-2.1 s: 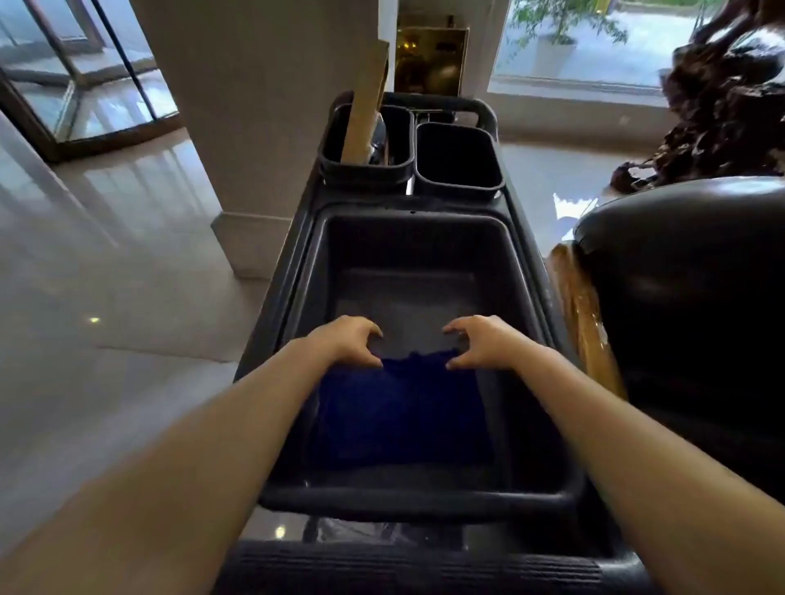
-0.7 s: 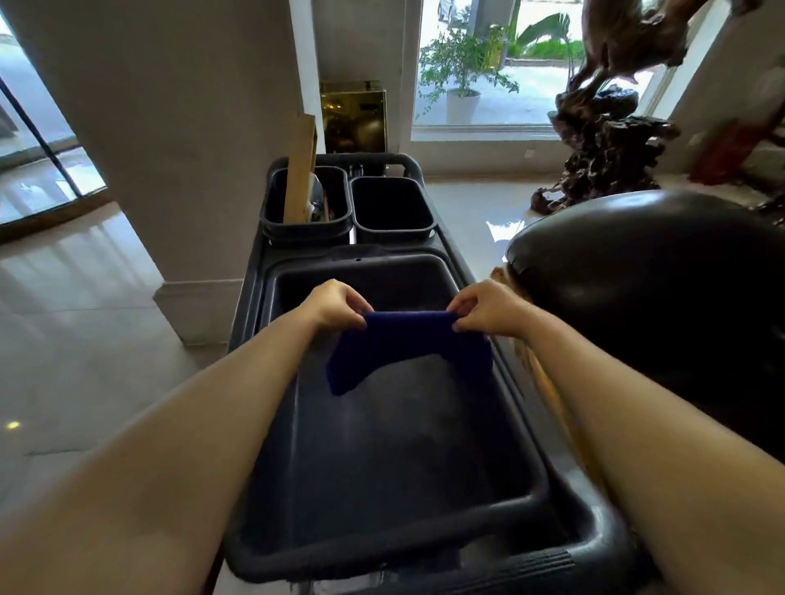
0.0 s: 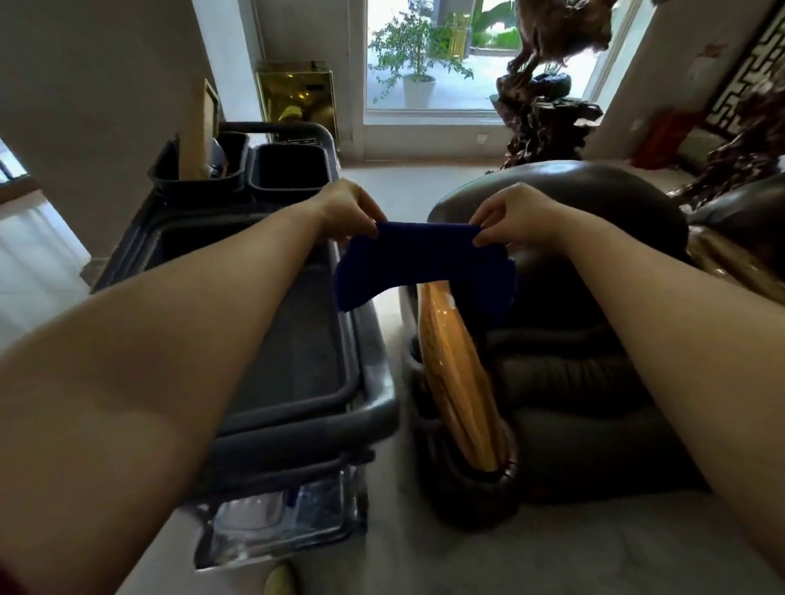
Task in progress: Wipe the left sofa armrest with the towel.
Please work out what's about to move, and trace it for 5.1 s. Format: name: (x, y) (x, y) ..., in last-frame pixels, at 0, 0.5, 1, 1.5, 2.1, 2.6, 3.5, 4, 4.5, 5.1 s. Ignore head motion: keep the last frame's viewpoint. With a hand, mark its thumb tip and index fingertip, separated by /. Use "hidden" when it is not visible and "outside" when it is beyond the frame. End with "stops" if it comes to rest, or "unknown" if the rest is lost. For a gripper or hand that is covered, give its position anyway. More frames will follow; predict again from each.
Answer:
blue towel: (424, 256) (541, 302) (500, 312) (472, 334) (462, 324) (454, 292) (441, 269) (439, 264) (443, 273) (475, 291)
left hand: (374, 235)/(386, 227) (471, 283)/(484, 278) (461, 313)/(470, 309) (443, 337)/(449, 333) (460, 323)/(446, 311) (445, 289)/(436, 271) (436, 280)/(434, 260) (436, 275)/(431, 257) (433, 282)/(433, 274) (463, 293)/(463, 293)
right hand: (475, 247)/(466, 234) (563, 288)/(560, 277) (518, 312)/(515, 304) (489, 334)/(486, 327) (461, 325)/(481, 312) (449, 287)/(463, 273) (438, 277)/(435, 262) (442, 274)/(438, 261) (448, 280)/(442, 276) (479, 297)/(473, 293)

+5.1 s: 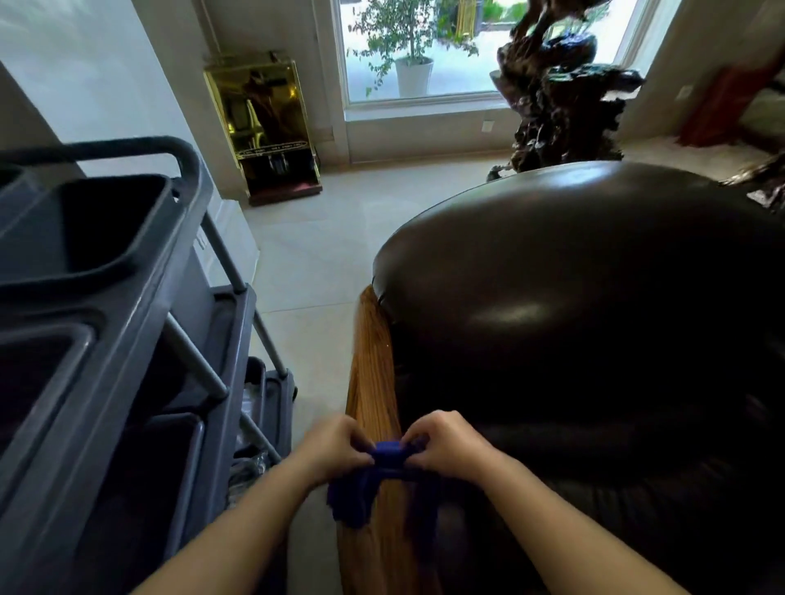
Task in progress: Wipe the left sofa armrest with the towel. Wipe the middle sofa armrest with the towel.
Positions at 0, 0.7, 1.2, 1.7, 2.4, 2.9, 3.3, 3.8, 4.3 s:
blue towel: (388, 469) outside hidden outside outside outside outside outside outside
left hand: (371, 461)/(376, 453) outside unknown
right hand: (406, 463)/(398, 449) outside unknown

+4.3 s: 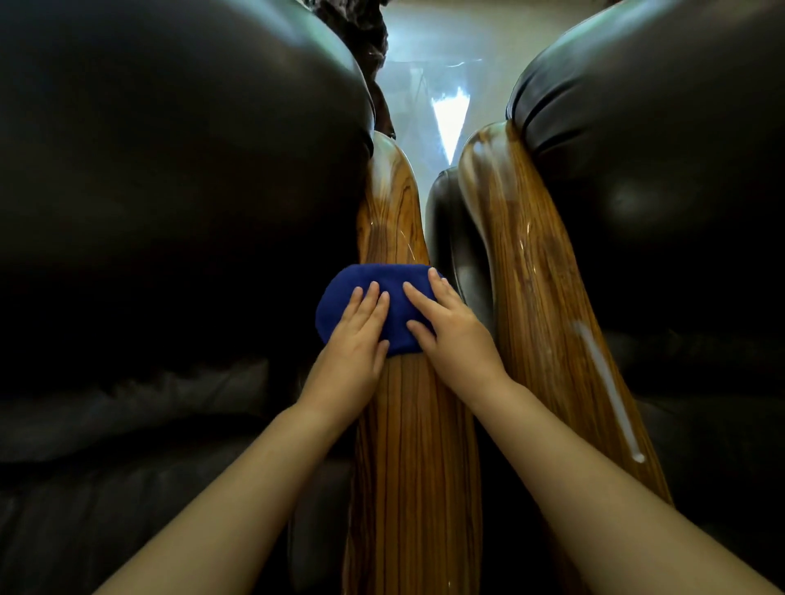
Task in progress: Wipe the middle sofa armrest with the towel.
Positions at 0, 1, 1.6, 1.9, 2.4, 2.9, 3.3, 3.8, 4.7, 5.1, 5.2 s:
blue towel: (390, 308) (420, 342) outside outside (727, 579) outside (646, 560) (609, 430) (559, 307) (538, 249) (539, 249)
left hand: (386, 335)/(382, 282) (398, 331)/(404, 318) outside outside (689, 587)/(725, 581) (663, 593)/(664, 570) (621, 529)/(583, 479) (604, 442)/(591, 387) (559, 326)/(571, 278) (537, 273)/(529, 225) (536, 268)/(527, 223)
right hand: (409, 317)/(409, 274) (443, 335)/(438, 316) outside outside (736, 559)/(742, 548) (701, 568)/(684, 532) (646, 522)/(674, 461) (625, 432)/(642, 379) (580, 322)/(571, 276) (553, 265)/(542, 224) (553, 261)/(543, 223)

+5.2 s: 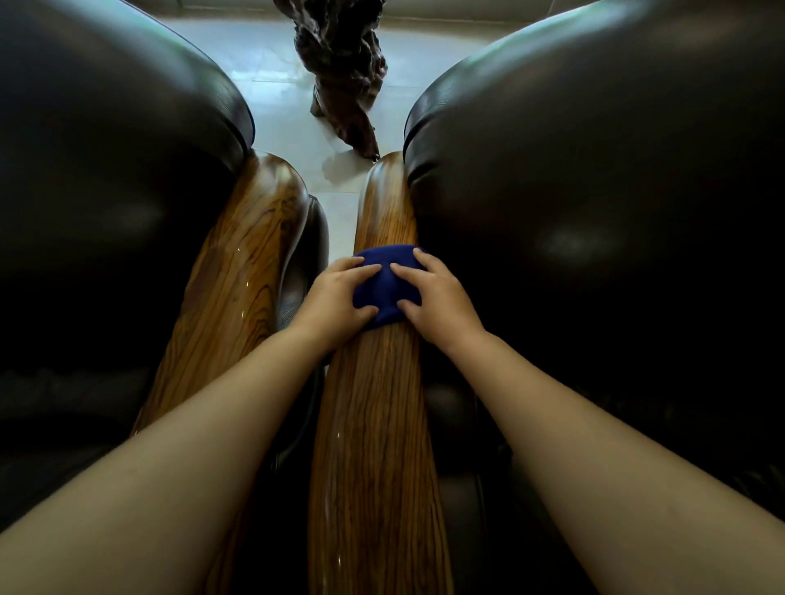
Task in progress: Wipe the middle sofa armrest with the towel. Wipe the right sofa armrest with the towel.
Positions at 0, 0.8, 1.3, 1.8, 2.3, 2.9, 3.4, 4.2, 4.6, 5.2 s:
blue towel: (385, 286) (692, 461) hidden hidden hidden outside outside outside outside outside
left hand: (373, 305)/(374, 258) (624, 380)/(659, 313) unknown
right hand: (400, 300)/(397, 259) outside unknown

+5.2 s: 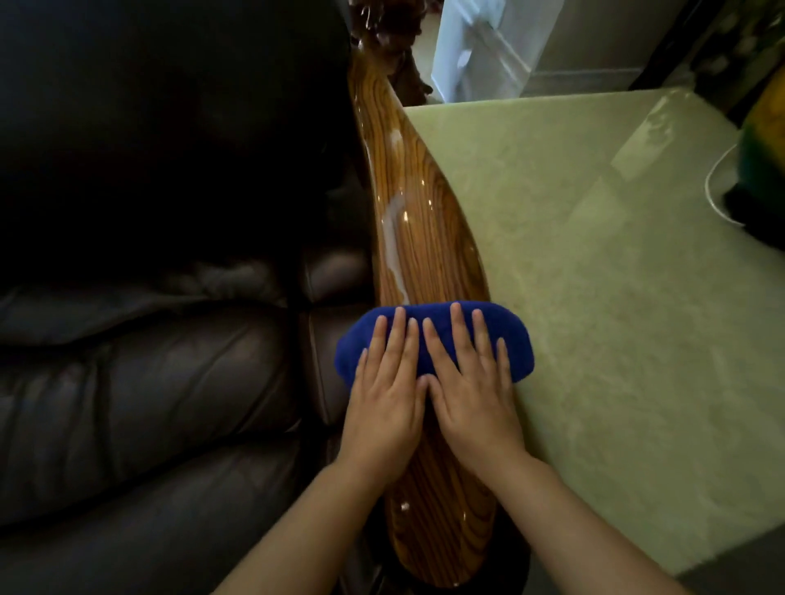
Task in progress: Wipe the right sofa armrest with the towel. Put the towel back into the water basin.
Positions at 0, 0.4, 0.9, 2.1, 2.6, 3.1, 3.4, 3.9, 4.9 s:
blue towel: (433, 343) (424, 253) (401, 187) (356, 94) hidden hidden hidden hidden hidden
left hand: (422, 378)/(412, 326) (408, 271)/(404, 219) (394, 213)/(393, 162) (323, 90)/(339, 71) unknown
right hand: (430, 374)/(435, 318) (422, 271)/(423, 218) (422, 199)/(414, 158) (372, 76)/(362, 67) unknown

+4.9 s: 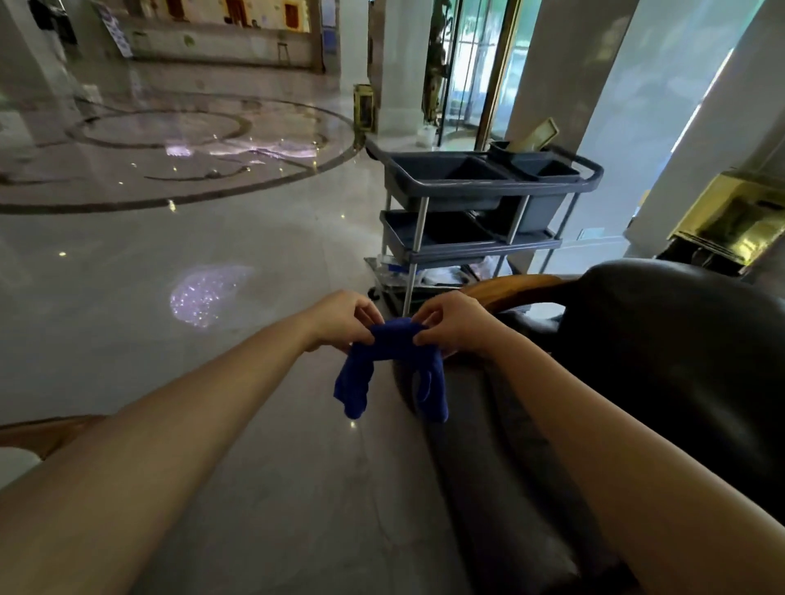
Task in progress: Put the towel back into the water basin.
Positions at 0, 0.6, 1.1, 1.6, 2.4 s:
blue towel: (394, 348) (376, 197) (379, 136) (416, 125) (426, 176)
left hand: (374, 339)/(386, 325) (365, 190)/(372, 183) (372, 130)/(377, 123) (411, 119)/(416, 117) (425, 168)/(429, 172)
right hand: (414, 339)/(411, 325) (388, 192)/(387, 187) (388, 133)/(389, 129) (423, 123)/(425, 121) (431, 175)/(437, 178)

